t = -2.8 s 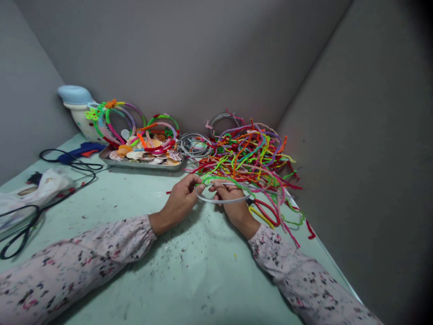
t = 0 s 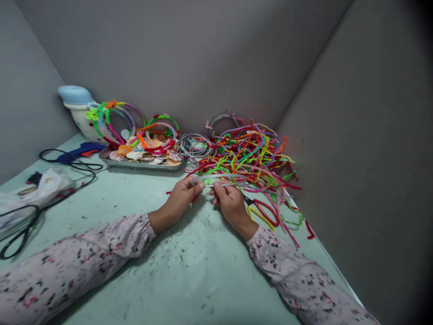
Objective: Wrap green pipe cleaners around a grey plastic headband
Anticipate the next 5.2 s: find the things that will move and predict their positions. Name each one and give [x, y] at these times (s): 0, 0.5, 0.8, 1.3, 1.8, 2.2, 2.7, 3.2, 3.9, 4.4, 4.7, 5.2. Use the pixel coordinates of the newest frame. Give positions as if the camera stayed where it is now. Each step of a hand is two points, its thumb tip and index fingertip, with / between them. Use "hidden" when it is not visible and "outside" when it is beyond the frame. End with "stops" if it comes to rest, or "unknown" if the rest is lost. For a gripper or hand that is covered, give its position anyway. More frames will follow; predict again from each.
grey plastic headband: [218, 176] [211, 192] [211, 194] [215, 180] [225, 181] [224, 181] [224, 183] [224, 186] [225, 189] [225, 193] stops
left hand: [206, 185]/[202, 191] [204, 185]/[202, 191] [203, 186]/[201, 193] [205, 188]/[200, 194] [208, 191]/[205, 181] [205, 190]/[207, 186] stops

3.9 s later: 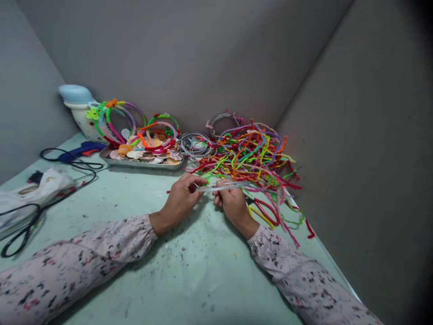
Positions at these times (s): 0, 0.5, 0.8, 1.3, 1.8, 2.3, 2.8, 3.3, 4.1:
grey plastic headband: [225, 188] [225, 193] [225, 191] [224, 191] [224, 194] [225, 193] [222, 197] [215, 188] [187, 173]
green pipe cleaner: [214, 175] [213, 173] [213, 176] [213, 176] [214, 176] [214, 176] [214, 174] [217, 176] [222, 192]
right hand: [218, 182]/[216, 193] [219, 181]/[216, 193] [219, 182]/[216, 194] [218, 183]/[216, 196] [217, 181]/[215, 194] [219, 181]/[216, 194] [218, 181]/[215, 193] [217, 183]/[216, 179] [214, 189]/[209, 187]

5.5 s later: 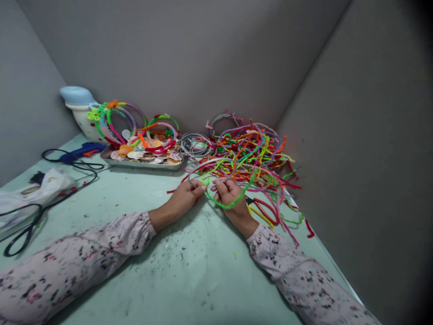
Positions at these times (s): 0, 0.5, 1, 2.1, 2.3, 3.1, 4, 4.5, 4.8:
grey plastic headband: [211, 162] [215, 167] [217, 169] [218, 171] [217, 168] [216, 167] [225, 189] [223, 178] [222, 180]
green pipe cleaner: [233, 204] [231, 192] [233, 191] [229, 183] [233, 185] [234, 185] [235, 202] [237, 187] [240, 184]
left hand: [209, 187]/[203, 196] [208, 187]/[203, 196] [207, 184]/[203, 197] [208, 185]/[203, 198] [208, 185]/[204, 196] [207, 184]/[203, 195] [204, 193]/[205, 188] stops

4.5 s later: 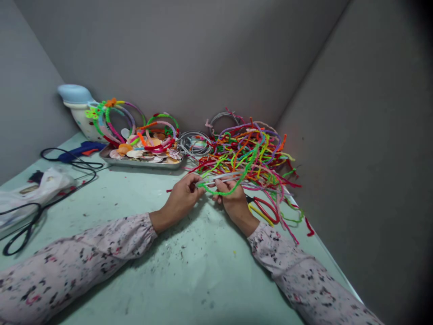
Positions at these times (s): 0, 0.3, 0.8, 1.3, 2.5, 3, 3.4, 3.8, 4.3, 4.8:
grey plastic headband: [223, 177] [222, 179] [222, 188] [221, 192] [219, 189] [216, 177] [217, 174] [219, 199] [224, 224] [212, 185]
green pipe cleaner: [237, 186] [240, 182] [247, 183] [248, 185] [245, 183] [236, 179] [236, 180] [207, 193] [215, 195] [218, 195]
left hand: [203, 189]/[204, 184] [205, 188]/[203, 185] [205, 188]/[202, 185] [206, 188]/[202, 187] [205, 187]/[201, 188] [204, 185]/[198, 191] [209, 192]/[202, 196] [207, 212]/[200, 214] [210, 222]/[201, 222] [204, 217]/[198, 220]
right hand: [216, 179]/[214, 180] [215, 180]/[213, 185] [215, 180]/[211, 181] [215, 181]/[211, 182] [215, 184]/[210, 182] [213, 182]/[210, 184] [211, 187]/[205, 187] [208, 202]/[201, 196] [214, 201]/[209, 186] [212, 214]/[216, 184]

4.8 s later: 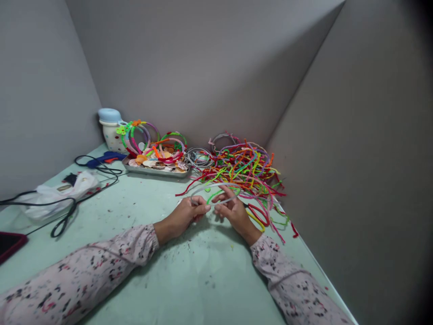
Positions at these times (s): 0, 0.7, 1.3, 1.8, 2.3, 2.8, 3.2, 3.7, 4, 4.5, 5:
grey plastic headband: [215, 185] [222, 213] [229, 217] [224, 227] [219, 250] [222, 250] [227, 229] [226, 249] [226, 251] [226, 258] [225, 257]
left hand: [210, 207]/[204, 211] [212, 208]/[205, 210] [206, 213]/[210, 204] [210, 205]/[204, 211] [208, 206]/[203, 212] [207, 206]/[202, 211] [205, 203]/[206, 201] [209, 208]/[210, 204] stops
right hand: [215, 206]/[218, 185] [216, 204]/[213, 215] [218, 198]/[216, 210] [215, 202]/[213, 215] [214, 207]/[212, 217] [215, 207]/[211, 216] [218, 202]/[213, 213] stops

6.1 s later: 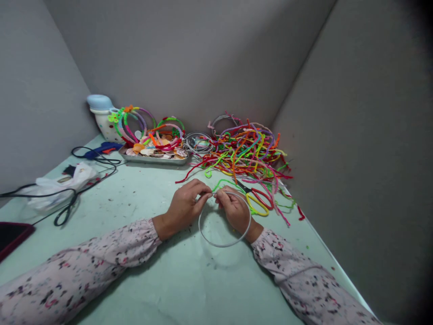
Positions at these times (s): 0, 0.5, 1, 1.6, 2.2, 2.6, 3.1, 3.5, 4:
grey plastic headband: [225, 246] [224, 251] [224, 249] [207, 171] [180, 144] [201, 165] [218, 172] [217, 165] [220, 173]
green pipe cleaner: [225, 181] [228, 188] [227, 187] [217, 187] [217, 170] [233, 200] [242, 231] [248, 233] [237, 228]
left hand: [210, 194]/[212, 195] [211, 195]/[210, 197] [210, 194]/[212, 196] [202, 182]/[200, 186] [202, 180]/[201, 184] [211, 192]/[210, 196] [215, 199]/[214, 203] [215, 199]/[215, 205] [215, 201]/[214, 207]
right hand: [220, 192]/[216, 201] [218, 193]/[217, 204] [220, 192]/[216, 202] [225, 189]/[222, 190] [210, 203]/[204, 197] [223, 189]/[217, 185] [221, 189]/[220, 198] [220, 189]/[220, 197] [221, 191]/[217, 195]

